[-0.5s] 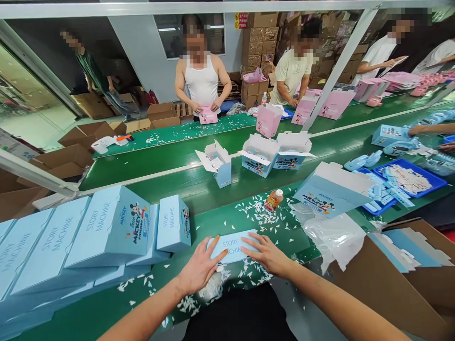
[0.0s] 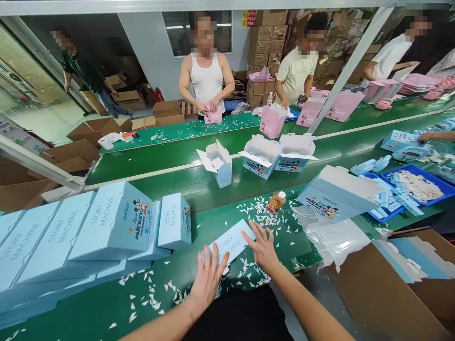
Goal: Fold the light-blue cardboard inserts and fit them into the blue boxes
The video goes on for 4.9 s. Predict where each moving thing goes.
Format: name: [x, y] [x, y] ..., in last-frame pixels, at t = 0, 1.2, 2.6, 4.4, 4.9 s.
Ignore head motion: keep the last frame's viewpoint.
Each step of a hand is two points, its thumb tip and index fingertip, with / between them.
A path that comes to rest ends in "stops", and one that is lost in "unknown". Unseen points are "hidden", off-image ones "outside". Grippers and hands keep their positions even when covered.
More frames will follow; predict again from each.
light-blue Story Machine box: [229, 246] [232, 244] [234, 244] [149, 207] [149, 207]
light-blue Story Machine box: [218, 165] [218, 165] [218, 165] [198, 167] [207, 206]
left hand: [209, 278]/[227, 254] [216, 278]/[223, 250] [222, 278]/[222, 250] unknown

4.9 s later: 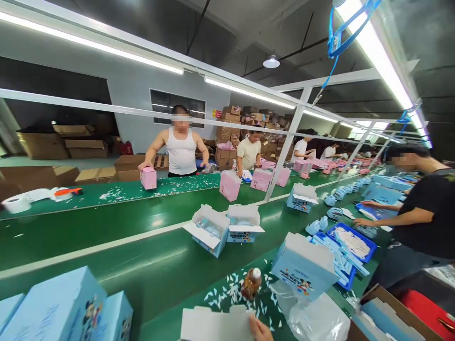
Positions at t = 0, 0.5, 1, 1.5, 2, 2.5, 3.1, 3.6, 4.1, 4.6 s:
light-blue Story Machine box: [171, 324] outside outside outside outside outside outside outside outside outside

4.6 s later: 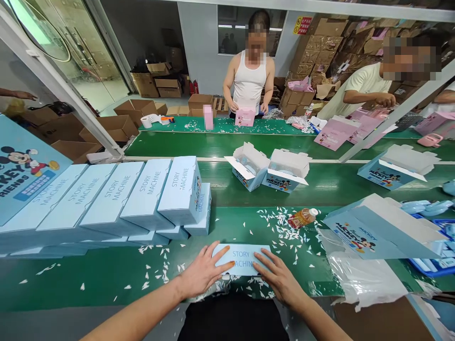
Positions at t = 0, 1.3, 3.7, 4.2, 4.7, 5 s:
light-blue Story Machine box: [242, 260] hidden hidden hidden [240, 247] [243, 248]
light-blue Story Machine box: [249, 167] [249, 167] hidden [355, 236] [357, 267] [357, 267]
light-blue Story Machine box: [286, 171] [278, 163] [405, 248] stops
right hand: [266, 275]/[251, 264] [275, 180]/[271, 173] unknown

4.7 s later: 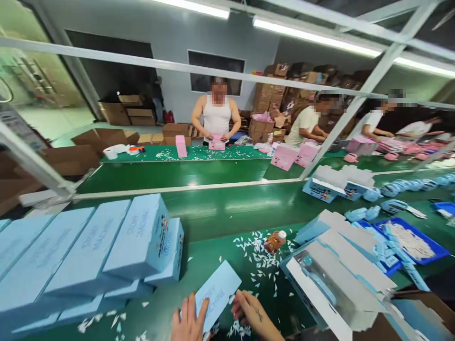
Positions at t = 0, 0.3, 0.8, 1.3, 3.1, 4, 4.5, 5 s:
light-blue Story Machine box: [216, 294] [220, 294] [219, 296] [220, 297] hidden outside stops
light-blue Story Machine box: [328, 289] [328, 289] [328, 289] [328, 289] hidden [222, 316] [224, 312] [224, 310]
left hand: [203, 327]/[208, 298] [213, 334]/[211, 298] stops
right hand: [241, 290]/[237, 305] [233, 289]/[229, 311] [234, 292]/[229, 317] [230, 290]/[229, 318] unknown

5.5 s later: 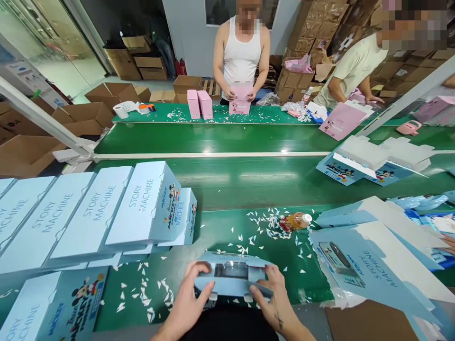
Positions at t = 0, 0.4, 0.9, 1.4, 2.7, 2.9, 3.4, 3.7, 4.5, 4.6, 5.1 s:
light-blue Story Machine box: [233, 278] [232, 282] [235, 288] [235, 291] [233, 285] [233, 284] [233, 283] [234, 275] stops
left hand: [210, 280]/[207, 273] [208, 272]/[210, 264] [218, 314]/[217, 273] [216, 305]/[223, 276] [206, 301]/[224, 287] [205, 301]/[223, 287] [201, 299]/[224, 286] [209, 302]/[222, 277] [215, 300]/[221, 273] [214, 302]/[221, 274] [213, 304]/[222, 274]
right hand: [252, 286]/[257, 288] [263, 272]/[262, 264] [258, 306]/[252, 280] [239, 312]/[231, 303] [259, 305]/[245, 291] [260, 303]/[245, 290] [260, 310]/[242, 294] [271, 283]/[264, 261] [247, 268]/[244, 289] [249, 273]/[245, 290] [246, 270]/[248, 293]

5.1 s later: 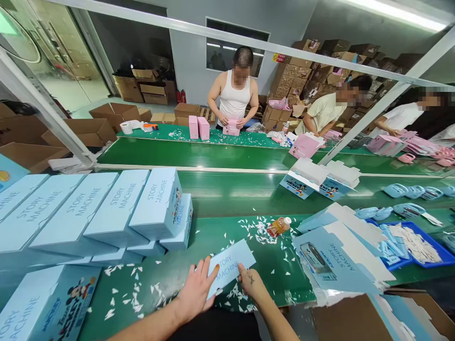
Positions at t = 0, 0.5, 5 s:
light-blue Story Machine box: [229, 266] [227, 264] [82, 306]
light-blue Story Machine box: [338, 258] [338, 258] [214, 285]
left hand: [209, 293]/[217, 266] [211, 293]/[217, 265] [180, 304]/[173, 277]
right hand: [238, 260]/[239, 282] [235, 259]/[236, 277] [241, 275]/[239, 259]

